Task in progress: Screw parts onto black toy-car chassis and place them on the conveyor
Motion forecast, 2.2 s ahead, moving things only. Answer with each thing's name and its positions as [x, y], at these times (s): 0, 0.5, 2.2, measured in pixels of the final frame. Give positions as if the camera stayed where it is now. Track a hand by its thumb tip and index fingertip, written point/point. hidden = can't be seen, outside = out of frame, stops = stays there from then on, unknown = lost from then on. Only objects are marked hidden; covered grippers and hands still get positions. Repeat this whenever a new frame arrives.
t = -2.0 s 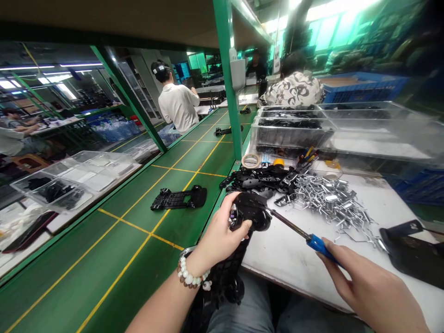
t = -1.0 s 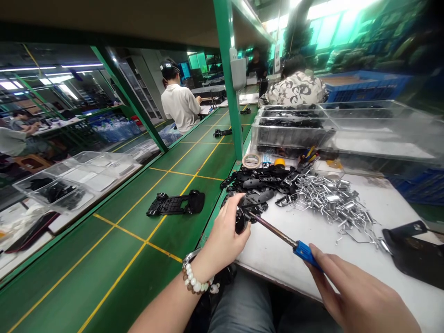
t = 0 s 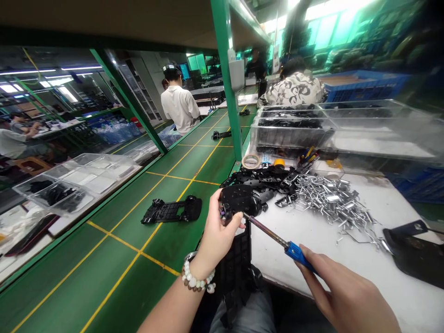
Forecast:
blue-handled soldering iron: [291, 248] [321, 252] [316, 252]
black toy-car chassis: [237, 248] [253, 240] [250, 202]
left hand: [241, 211]/[229, 190] [226, 200]/[212, 191] [244, 206]/[217, 198]
right hand: [306, 271]/[300, 254] [300, 259]/[307, 268] [314, 275]/[308, 260]

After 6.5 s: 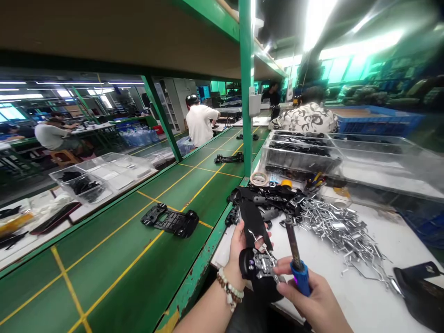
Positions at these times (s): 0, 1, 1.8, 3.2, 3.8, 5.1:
blue-handled soldering iron: [299, 268] [288, 253] [285, 215] [262, 231] [318, 208] [324, 216]
black toy-car chassis: [255, 245] [254, 232] [212, 231] [226, 222] [254, 228] [272, 264]
left hand: [244, 221]/[264, 224] [245, 212]/[256, 220] [198, 220]/[220, 207] [213, 209]/[223, 212] [239, 247]/[239, 234] [274, 259]/[272, 232]
right hand: [279, 282]/[275, 275] [276, 261]/[270, 260] [276, 220]/[277, 219] [247, 244]/[244, 234] [291, 216]/[294, 220] [306, 222]/[307, 231]

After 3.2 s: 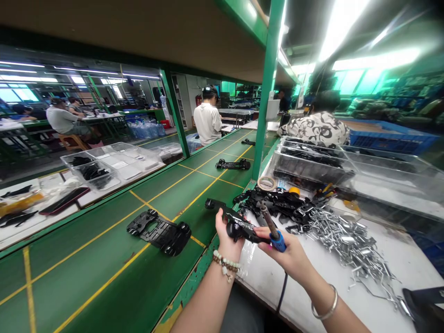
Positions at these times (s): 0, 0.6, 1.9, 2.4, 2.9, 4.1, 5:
blue-handled soldering iron: [275, 236] [335, 218] [341, 227] [318, 275] [316, 270] [316, 265] [317, 263]
black toy-car chassis: [237, 223] [267, 232] [285, 270] [273, 233] [273, 234] [265, 244] [265, 249]
left hand: [223, 208]/[234, 213] [252, 249]/[252, 235] [287, 264]/[285, 238] [277, 239]/[273, 212] [275, 238]/[274, 211] [274, 234]/[270, 209] [273, 230]/[267, 208]
right hand: [260, 246]/[256, 236] [306, 224]/[308, 228] [322, 231]/[320, 241] [326, 295]/[322, 281] [325, 290]/[321, 279] [327, 289]/[326, 274] [327, 282]/[329, 270]

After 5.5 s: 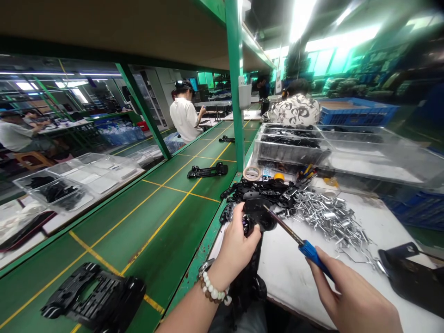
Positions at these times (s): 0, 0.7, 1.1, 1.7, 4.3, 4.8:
blue-handled soldering iron: [305, 247] [303, 247] [313, 248] [362, 247] hidden hidden
black toy-car chassis: [251, 248] [251, 248] [252, 251] [255, 250] [257, 227] [260, 227]
left hand: [257, 225]/[249, 203] [258, 226]/[249, 204] [255, 224]/[246, 204] [262, 237]/[257, 211] [251, 232]/[259, 214] [253, 234]/[263, 216]
right hand: [315, 263]/[319, 250] [313, 264]/[316, 252] [321, 268]/[325, 259] [331, 250]/[326, 247] unknown

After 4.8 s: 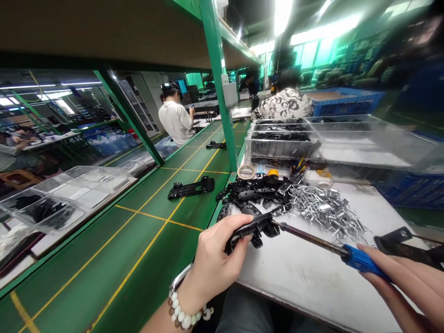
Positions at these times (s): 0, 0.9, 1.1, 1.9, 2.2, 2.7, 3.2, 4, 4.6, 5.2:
blue-handled soldering iron: hidden [319, 212] [325, 210] [316, 211] [316, 211] [314, 217] [343, 246] [295, 249] [297, 249] [288, 247]
black toy-car chassis: [251, 231] [286, 272] [291, 270] [294, 276] [294, 277] [293, 280] [261, 242] [253, 227] [251, 226] [249, 226]
left hand: [245, 239]/[253, 220] [269, 220]/[261, 204] [265, 233]/[265, 224] [270, 242]/[268, 226] [270, 241]/[269, 226] [273, 247]/[267, 228] [251, 229]/[240, 210] [245, 230]/[238, 207] [242, 226]/[236, 206] [240, 225]/[233, 206]

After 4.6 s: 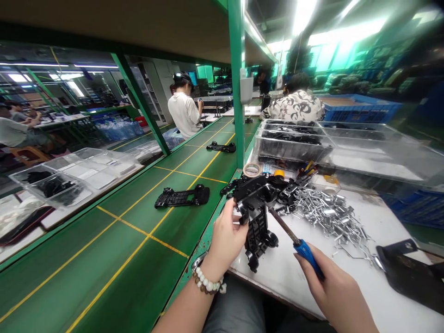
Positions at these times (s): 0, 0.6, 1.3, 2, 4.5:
blue-handled soldering iron: [300, 246] [291, 244] [286, 240] [266, 257] [285, 228]
black toy-car chassis: [256, 220] [254, 220] [253, 218] [226, 197] [87, 267]
black toy-car chassis: [182, 197] [182, 197] [182, 197] [182, 197] [187, 213]
left hand: [248, 219]/[244, 199] [246, 218]/[241, 199] [246, 215]/[238, 199] [231, 207]/[210, 207] [194, 199]/[189, 204]
right hand: [299, 261]/[300, 246] [292, 257]/[291, 247] [289, 254]/[289, 241] [270, 271]/[264, 263] [276, 237]/[282, 245]

